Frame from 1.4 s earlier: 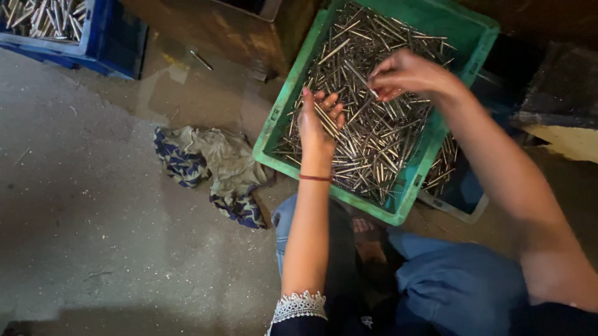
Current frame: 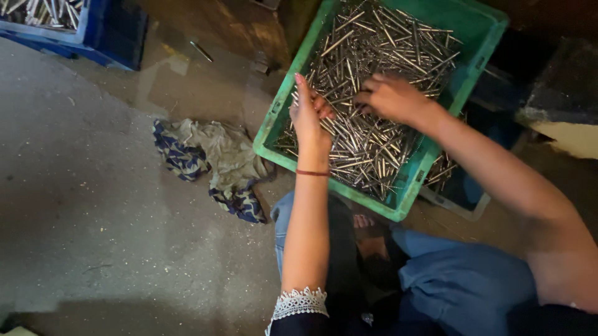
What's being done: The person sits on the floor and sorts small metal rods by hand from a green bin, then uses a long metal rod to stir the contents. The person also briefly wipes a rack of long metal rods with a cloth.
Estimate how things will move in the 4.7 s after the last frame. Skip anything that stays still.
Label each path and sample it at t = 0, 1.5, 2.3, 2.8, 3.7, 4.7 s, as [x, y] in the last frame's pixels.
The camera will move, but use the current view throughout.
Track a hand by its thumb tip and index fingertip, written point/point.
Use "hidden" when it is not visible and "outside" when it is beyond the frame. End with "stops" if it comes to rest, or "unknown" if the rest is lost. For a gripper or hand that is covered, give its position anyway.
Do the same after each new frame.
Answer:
left hand: [297, 78]/[311, 100] [317, 79]/[324, 93] [314, 78]/[323, 95] [317, 78]/[322, 94] [289, 83]/[306, 95] [331, 79]/[335, 83]
right hand: [360, 111]/[352, 99] [375, 78]/[367, 60] [388, 97]/[383, 81] [387, 88]/[384, 78] [353, 103]/[381, 104] [367, 88]/[375, 84]

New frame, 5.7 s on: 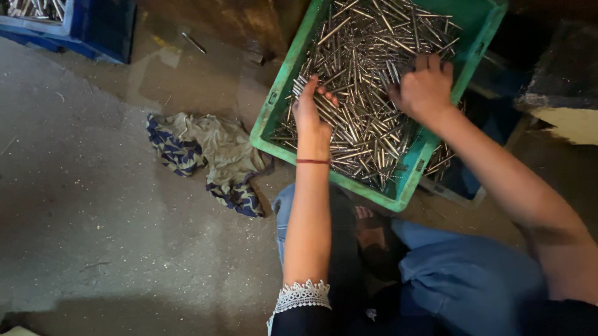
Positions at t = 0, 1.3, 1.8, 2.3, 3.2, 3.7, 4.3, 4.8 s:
bundle of short metal rods: [320, 104] [322, 103] [323, 103] [322, 103] [335, 100] [325, 100] [318, 107] [316, 107]
small bunch of metal rods: [394, 75] [381, 70] [441, 30] [450, 58] [443, 39] [336, 103] hidden hidden
left hand: [315, 77]/[315, 84] [315, 77]/[318, 79] [316, 78]/[319, 79] [317, 79]/[321, 79] [328, 71]/[335, 70] [325, 75]/[327, 74] [318, 77]/[315, 85] [311, 80]/[312, 82]
right hand: [388, 92]/[411, 86] [381, 65]/[366, 73] [440, 32]/[434, 41] [455, 67]/[462, 73] [447, 42]/[451, 16] [352, 117]/[351, 102] [430, 35]/[437, 40] [433, 40]/[435, 48]

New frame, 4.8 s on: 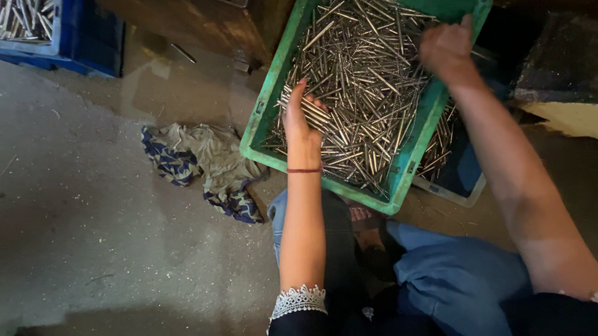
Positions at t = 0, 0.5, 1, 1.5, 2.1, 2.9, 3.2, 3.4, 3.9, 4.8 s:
bundle of short metal rods: [309, 110] [315, 106] [322, 101] [315, 100] [306, 104] [341, 105] [324, 105] [316, 101] [320, 105] [320, 97]
short metal rod: hidden [427, 12] [364, 39] hidden hidden hidden hidden hidden hidden hidden
short metal rod: hidden hidden hidden hidden [412, 47] [347, 95] hidden hidden hidden hidden
left hand: [302, 83]/[304, 85] [308, 78]/[310, 81] [316, 74]/[322, 68] [308, 74]/[312, 80] [304, 73]/[301, 78] [359, 91]/[355, 88] [335, 86]/[330, 87] [325, 85]/[323, 83] [329, 84]/[323, 85] [316, 71]/[316, 64]
right hand: [423, 36]/[426, 43] [419, 18]/[416, 32] [362, 54]/[363, 54] [397, 60]/[397, 30] [400, 36]/[397, 30] [351, 63]/[349, 59] [392, 30]/[407, 5] [369, 100]/[372, 94] [378, 100]/[379, 85] [401, 36]/[433, 4]

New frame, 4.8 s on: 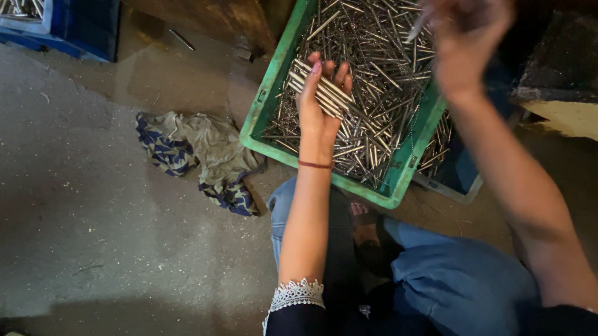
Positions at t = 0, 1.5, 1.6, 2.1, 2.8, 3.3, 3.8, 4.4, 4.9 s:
bundle of short metal rods: [321, 90] [325, 96] [317, 93] [315, 93] [312, 93] [300, 92] [276, 93] [273, 96] [279, 95]
left hand: [318, 63]/[318, 56] [326, 70]/[329, 67] [322, 77]/[320, 68] [305, 66]/[316, 69] [311, 65]/[313, 67] [301, 70]/[298, 66] [266, 74]/[265, 75] [261, 77]/[259, 79] [268, 76]/[268, 79]
right hand: [406, 30]/outside [348, 92]/[368, 91] [352, 97]/[374, 99] [377, 84]/[389, 75] [371, 86]/[387, 82] [333, 84]/[337, 81] [355, 113]/[351, 100] [323, 138]/[320, 130] [331, 119]/[324, 101]

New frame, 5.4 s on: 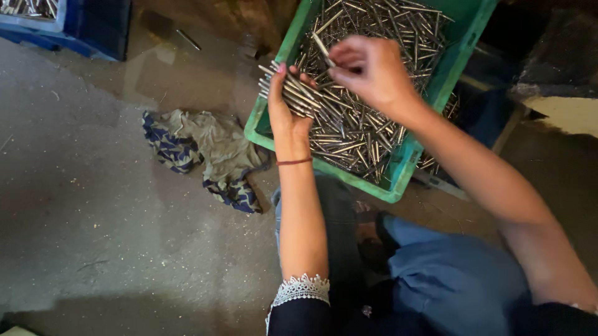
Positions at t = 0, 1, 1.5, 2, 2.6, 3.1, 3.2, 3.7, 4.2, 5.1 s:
bundle of short metal rods: [292, 92] [287, 91] [287, 89] [291, 86] [257, 96] [259, 96] [261, 95] [263, 93] [279, 87] [314, 84]
pair of short metal rods: hidden hidden [341, 56] [310, 45] hidden hidden hidden hidden hidden hidden
left hand: [280, 71]/[283, 69] [286, 73]/[277, 66] [287, 71]/[279, 65] [268, 68]/[284, 62] [247, 85]/[240, 72] [252, 81]/[246, 69] [254, 80]/[247, 68] [256, 76]/[249, 63] [265, 64]/[272, 55] [312, 66]/[324, 58]
right hand: [328, 81]/[327, 63] [327, 125]/[335, 120] [353, 74]/[354, 74] [325, 68]/[334, 64] [314, 117]/[332, 106] [321, 114]/[329, 107] [321, 111]/[331, 104] [325, 111]/[330, 114] [323, 66]/[337, 64] [319, 85]/[330, 51]

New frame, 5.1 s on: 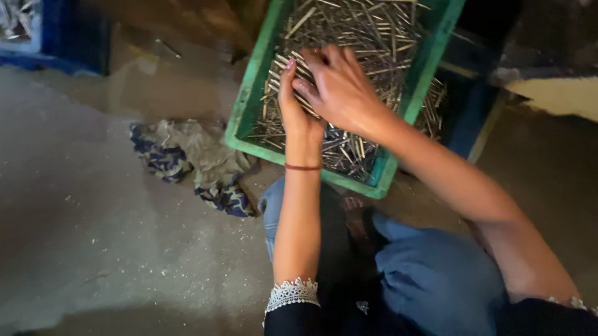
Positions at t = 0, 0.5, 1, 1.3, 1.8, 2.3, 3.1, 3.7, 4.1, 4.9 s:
bundle of short metal rods: [297, 84] [460, 104] hidden hidden hidden hidden hidden hidden hidden hidden
blue and grey patterned cloth: [193, 163] [193, 163] [193, 163] [193, 163] [193, 163] [193, 163] [215, 131] [84, 260] outside outside
left hand: [293, 66]/[305, 57] [486, 86]/[477, 86] [216, 159]/[180, 164] [228, 164]/[222, 165] [263, 154]/[258, 150] [203, 189]/[193, 156] [97, 280]/[89, 251] outside/[74, 296] outside outside
right hand: [301, 84]/[310, 49] [453, 91]/[433, 91] [450, 95]/[446, 86] [360, 104]/[354, 99] [311, 144]/[301, 139] [267, 132]/[262, 124] [201, 191]/[199, 162] outside outside unknown

